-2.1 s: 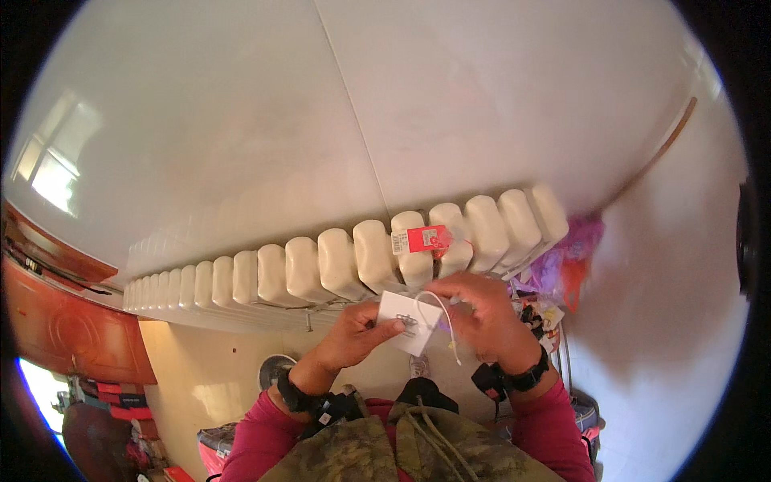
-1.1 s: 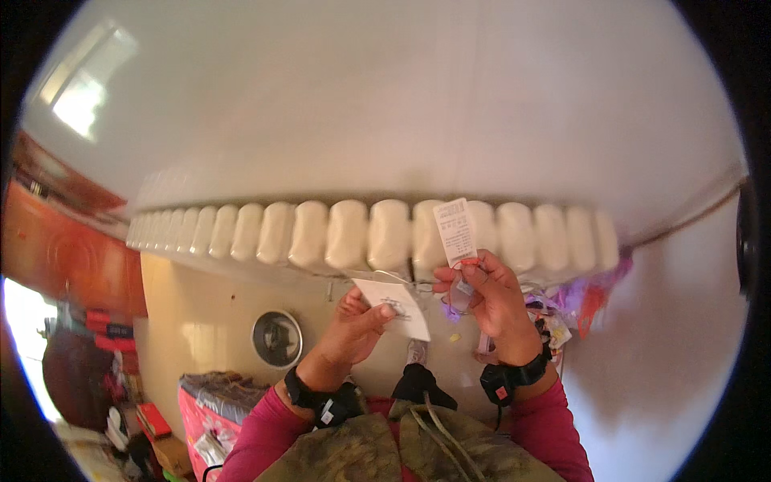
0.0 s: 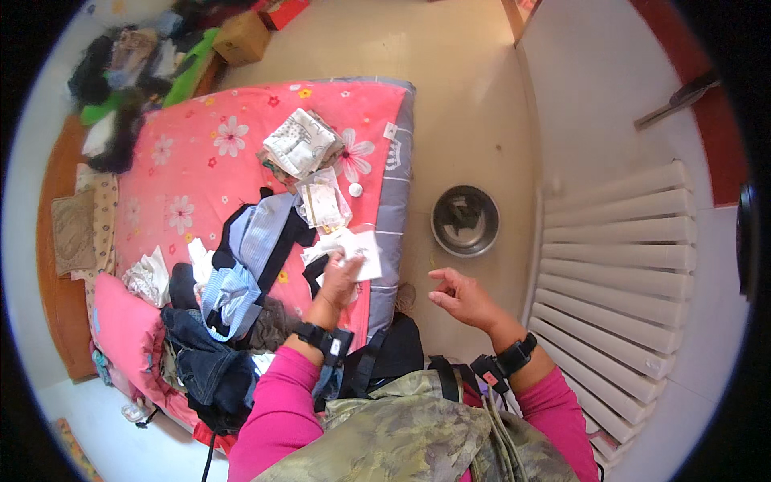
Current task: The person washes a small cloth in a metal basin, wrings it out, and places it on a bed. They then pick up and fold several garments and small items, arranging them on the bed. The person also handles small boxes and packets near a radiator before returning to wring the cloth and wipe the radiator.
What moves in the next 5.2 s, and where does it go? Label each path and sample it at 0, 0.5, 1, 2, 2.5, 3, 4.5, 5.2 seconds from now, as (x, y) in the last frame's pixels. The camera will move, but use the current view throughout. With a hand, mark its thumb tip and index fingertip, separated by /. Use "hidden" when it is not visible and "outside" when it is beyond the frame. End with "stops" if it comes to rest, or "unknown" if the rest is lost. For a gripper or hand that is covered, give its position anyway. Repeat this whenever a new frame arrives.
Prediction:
white paper tag with string: (360, 255) (333, 241) (340, 238) hidden hidden hidden hidden hidden
small gray-green cloth: (461, 213) (461, 213) (461, 213) (443, 236) (436, 230) (449, 233) (449, 223) (448, 219)
left hand: (362, 256)/(357, 245) (327, 247)/(314, 243) (457, 234)/(447, 233) (437, 221)/(444, 229) (432, 213)/(441, 219) (443, 224)/(443, 228) (441, 209)/(438, 217) (455, 206)/(439, 204)
right hand: (435, 297)/(436, 276) (502, 301)/(505, 296) (491, 246)/(492, 245) (446, 234)/(448, 221) (442, 217)/(443, 220) (452, 225)/(459, 226) (457, 216)/(462, 221) (445, 230)/(449, 213)

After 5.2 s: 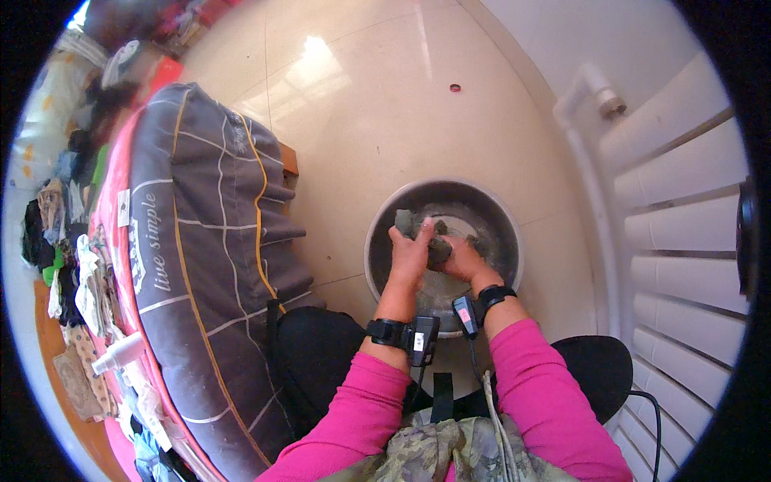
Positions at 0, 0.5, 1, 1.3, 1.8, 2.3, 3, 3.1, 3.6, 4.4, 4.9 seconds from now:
small gray-green cloth: (431, 245) (439, 249) (454, 250) (448, 233) (447, 231) (464, 230) (442, 262) (446, 264) (444, 274) (451, 268) (443, 278)
left hand: (428, 221)/(404, 224) (433, 247)/(418, 209) (470, 299)/(437, 208) (467, 269)/(437, 216) (471, 268)/(438, 230) (421, 245)/(431, 253) (437, 241)/(453, 242) (445, 243)/(457, 243) (451, 249)/(441, 238) (419, 246)/(446, 214) (461, 260)/(451, 247)
right hand: (431, 267)/(431, 232) (457, 275)/(449, 241) (456, 268)/(453, 212) (439, 253)/(452, 199) (429, 253)/(440, 226) (457, 231)/(461, 217) (439, 286)/(439, 250) (441, 288)/(436, 264) (425, 305)/(432, 275) (456, 287)/(441, 279) (427, 304)/(428, 294)

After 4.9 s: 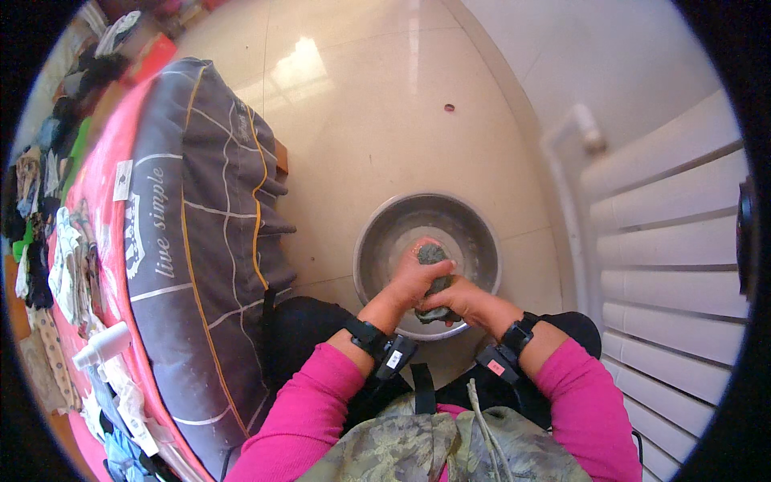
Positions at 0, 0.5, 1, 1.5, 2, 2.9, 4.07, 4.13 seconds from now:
small gray-green cloth: (434, 281) (422, 269) (432, 273) (433, 284) (429, 260) (433, 278) (435, 262) (434, 265)
left hand: (452, 265)/(442, 253) (433, 258)/(421, 249) (415, 247)/(439, 213) (453, 266)/(440, 263) (435, 241)/(426, 245) (455, 266)/(447, 257) (413, 220)/(438, 203) (410, 228)/(442, 202)
right hand: (419, 304)/(418, 296) (420, 299)/(434, 266) (446, 299)/(418, 292) (414, 310)/(413, 294) (414, 288)/(429, 262) (430, 302)/(419, 290) (420, 290)/(416, 268) (433, 298)/(413, 280)

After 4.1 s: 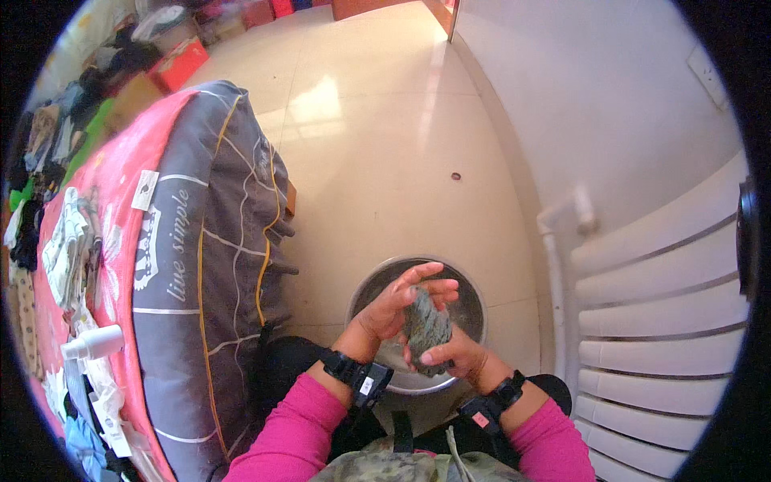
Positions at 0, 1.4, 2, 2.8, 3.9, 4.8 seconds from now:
small gray-green cloth: (428, 328) (423, 327) (419, 334) (448, 307) (449, 317) (460, 283)
left hand: (412, 293)/(442, 271) (409, 269)/(427, 266) (440, 306)/(425, 308) (442, 344)/(439, 302) (457, 356)/(455, 324) (449, 316)/(435, 293)
right hand: (422, 357)/(405, 338) (420, 347)/(407, 337) (402, 350)/(404, 331) (446, 301)/(441, 298) (438, 313)/(435, 304) (475, 284)/(473, 265)

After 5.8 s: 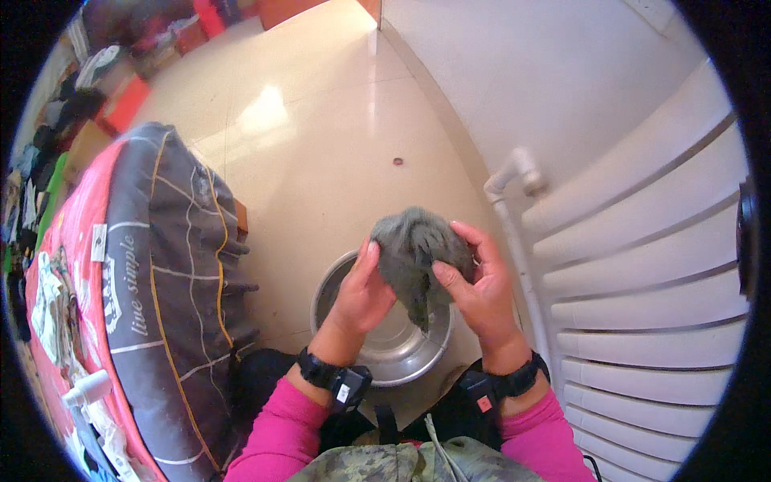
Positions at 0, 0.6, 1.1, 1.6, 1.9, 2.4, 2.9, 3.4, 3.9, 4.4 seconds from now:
small gray-green cloth: (418, 254) (541, 163) (495, 164) (490, 176) (502, 257) (500, 200) (508, 251) (526, 294) (495, 205) (533, 319)
left hand: (369, 239)/(406, 226) (543, 171)/(526, 143) (511, 166)/(492, 156) (498, 167)/(478, 165) (529, 259)/(522, 234) (505, 212)/(482, 198) (516, 248)/(485, 242) (541, 300)/(510, 282) (511, 214)/(478, 208) (546, 318)/(518, 305)
right hand: (438, 270)/(457, 227) (505, 287)/(523, 254) (505, 299)/(519, 268) (502, 314)/(515, 283) (501, 330)/(511, 303) (495, 347)/(505, 319) (482, 356)/(493, 323) (476, 360)/(486, 324) (481, 357)/(491, 320) (471, 363)/(481, 325)

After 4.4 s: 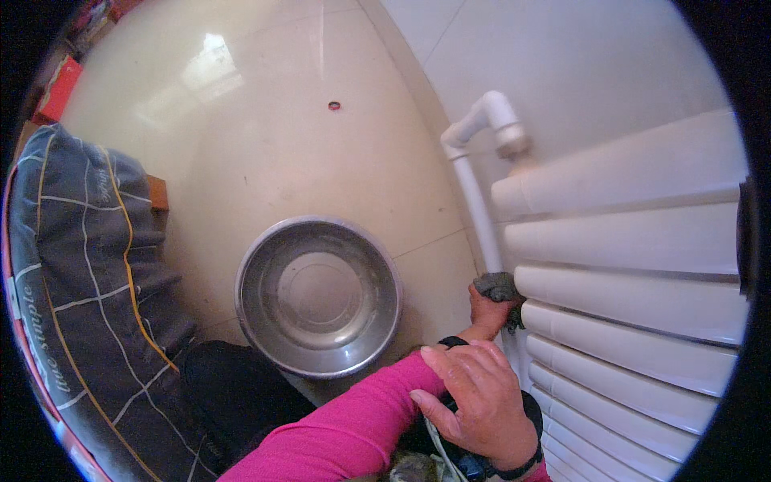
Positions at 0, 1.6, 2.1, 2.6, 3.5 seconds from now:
small gray-green cloth: (499, 292) (489, 289) (473, 245) (494, 305) (488, 305)
round metal basin: (319, 298) (319, 298) (319, 298) (321, 295) (321, 190)
left hand: (515, 293)/(481, 274) (469, 278)/(466, 276) (232, 256)/(216, 237) (251, 287)/(251, 289) (260, 230)/(255, 233)
right hand: (415, 397)/(428, 353) (482, 307)/(497, 275) (472, 266)/(480, 228) (488, 320)/(504, 284) (483, 321)/(499, 287)

